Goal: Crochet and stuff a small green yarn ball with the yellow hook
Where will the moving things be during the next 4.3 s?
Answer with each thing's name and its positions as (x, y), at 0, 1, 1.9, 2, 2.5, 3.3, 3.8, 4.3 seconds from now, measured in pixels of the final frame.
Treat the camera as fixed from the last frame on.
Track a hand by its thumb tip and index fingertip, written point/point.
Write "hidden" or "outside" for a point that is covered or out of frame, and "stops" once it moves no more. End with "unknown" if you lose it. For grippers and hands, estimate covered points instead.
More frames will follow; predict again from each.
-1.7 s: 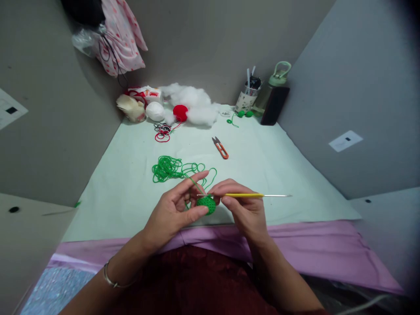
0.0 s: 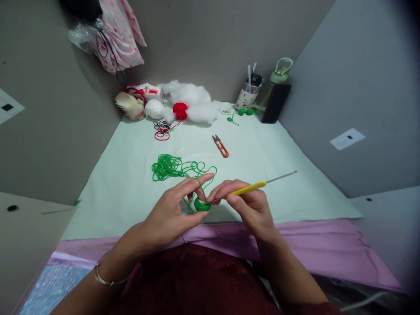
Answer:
yellow crochet hook: (249, 188) (211, 223) (254, 189) (253, 187) (245, 195) (221, 212) (234, 243) (236, 250)
left hand: (205, 209)/(213, 174) (201, 200)/(214, 179) (207, 203)/(214, 175) (206, 202)/(214, 177) (204, 203)/(214, 188) (202, 208)/(209, 189) (208, 202)/(210, 185) (212, 206)/(217, 182)
right hand: (226, 196)/(214, 199) (206, 208)/(194, 212) (230, 193)/(221, 195) (229, 191)/(220, 195) (219, 201)/(211, 205) (210, 208)/(203, 214) (214, 213)/(204, 212) (214, 215)/(203, 216)

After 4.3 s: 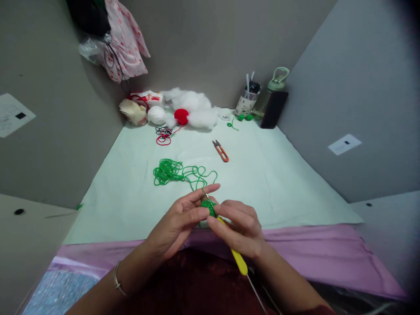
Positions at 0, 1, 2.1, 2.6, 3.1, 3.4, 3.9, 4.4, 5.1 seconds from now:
yellow crochet hook: (236, 254) (253, 205) (249, 189) (249, 196) (250, 203) (243, 200) (238, 192) (234, 180) (242, 182)
small green crocheted ball: (208, 208) (196, 204) (199, 210) (209, 205) (207, 204) (205, 204) (209, 202) (219, 199) (208, 194)
left hand: (212, 210)/(217, 187) (201, 208)/(206, 185) (199, 199)/(215, 186) (213, 210)/(209, 176) (214, 208)/(203, 172) (215, 210)/(196, 162) (219, 207)/(198, 166) (156, 152)/(158, 169) (205, 198)/(208, 193)
right hand: (214, 219)/(204, 220) (228, 204)/(220, 203) (233, 191)/(225, 197) (223, 196)/(216, 199) (219, 195)/(213, 194) (216, 199)/(209, 199) (220, 190)/(214, 191) (223, 180)/(218, 186) (228, 180)/(221, 182)

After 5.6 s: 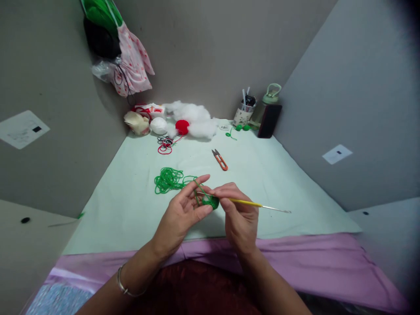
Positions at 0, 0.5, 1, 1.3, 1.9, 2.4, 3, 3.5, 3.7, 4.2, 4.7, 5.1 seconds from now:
yellow crochet hook: (244, 202) (249, 203) (247, 213) (247, 203) (239, 201) (242, 197) (256, 199) (258, 220) (256, 250) (234, 259) (258, 207) (245, 199)
small green crocheted ball: (210, 202) (211, 211) (206, 207) (208, 204) (208, 206) (206, 205) (209, 210) (207, 209) (206, 208) (213, 211) (203, 214) (208, 213)
left hand: (214, 206)/(208, 176) (215, 214)/(209, 178) (209, 205)/(200, 169) (208, 206)/(194, 167) (211, 209)/(204, 175) (213, 210)/(199, 175) (216, 216)/(210, 180) (214, 213)/(209, 179) (215, 211)/(205, 178) (215, 213)/(208, 182) (211, 220)/(208, 179) (211, 217)/(211, 184)
right hand: (220, 198)/(215, 196) (221, 198)/(218, 198) (220, 205)/(214, 203) (226, 200)/(222, 198) (223, 195)/(217, 193) (230, 196)/(222, 196) (235, 205)/(226, 207) (226, 217)/(215, 215) (219, 219)/(209, 213) (217, 220)/(205, 223) (230, 207)/(222, 208) (227, 201)/(219, 204)

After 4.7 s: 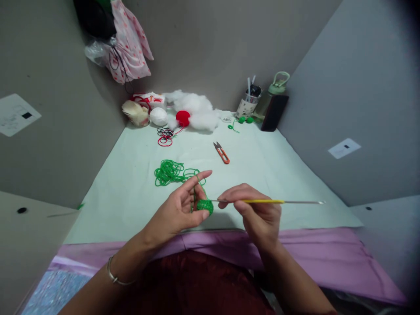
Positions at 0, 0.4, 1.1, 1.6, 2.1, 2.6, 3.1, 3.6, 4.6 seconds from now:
yellow crochet hook: (264, 201) (249, 192) (258, 199) (255, 201) (255, 206) (249, 208) (246, 212) (236, 191) (235, 187)
small green crocheted ball: (205, 207) (209, 206) (206, 202) (211, 199) (210, 207) (211, 212) (209, 201) (209, 205) (205, 206)
left hand: (212, 213)/(210, 172) (213, 210)/(214, 177) (206, 199)/(214, 179) (212, 202)/(209, 177) (210, 207)/(215, 179) (208, 208)/(220, 183) (214, 205)/(207, 175) (211, 202)/(213, 180) (206, 202)/(212, 180)
right hand: (233, 201)/(225, 201) (230, 195)/(222, 197) (232, 196)/(225, 195) (227, 192)/(221, 191) (226, 201)/(218, 199) (221, 207)/(213, 205) (216, 200)/(209, 197) (223, 193)/(216, 193) (217, 189)/(212, 190)

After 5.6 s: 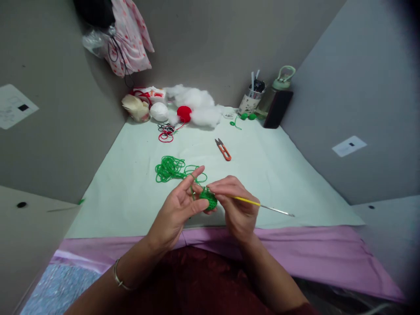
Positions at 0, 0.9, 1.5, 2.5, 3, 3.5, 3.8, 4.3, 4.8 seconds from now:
yellow crochet hook: (245, 199) (245, 192) (239, 193) (229, 234) (257, 194) (251, 199) (251, 188) (256, 187) (258, 195)
left hand: (212, 199)/(203, 167) (199, 188)/(203, 169) (212, 201)/(200, 163) (211, 197)/(201, 163) (201, 191)/(209, 168) (218, 212)/(214, 174) (216, 209)/(211, 175) (217, 212)/(216, 183) (214, 211)/(215, 184)
right hand: (215, 191)/(211, 189) (221, 192)/(215, 192) (215, 195)/(212, 194) (209, 205)/(206, 197) (232, 191)/(225, 189) (223, 196)/(214, 195) (232, 190)/(222, 192) (236, 192)/(226, 198) (230, 200)/(218, 205)

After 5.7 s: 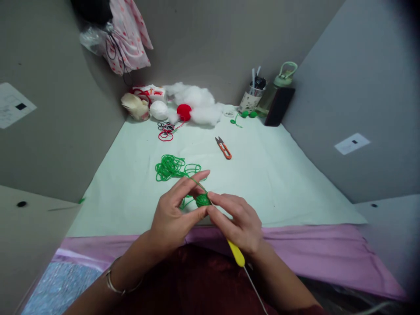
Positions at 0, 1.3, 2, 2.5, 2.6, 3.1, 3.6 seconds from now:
yellow crochet hook: hidden (256, 185) (264, 201) (258, 188) (257, 187) (251, 185) (248, 192)
left hand: (211, 204)/(211, 175) (207, 215)/(213, 184) (206, 196)/(211, 176) (207, 200)/(211, 182) (210, 205)/(212, 182) (208, 205)/(215, 184) (217, 211)/(213, 176)

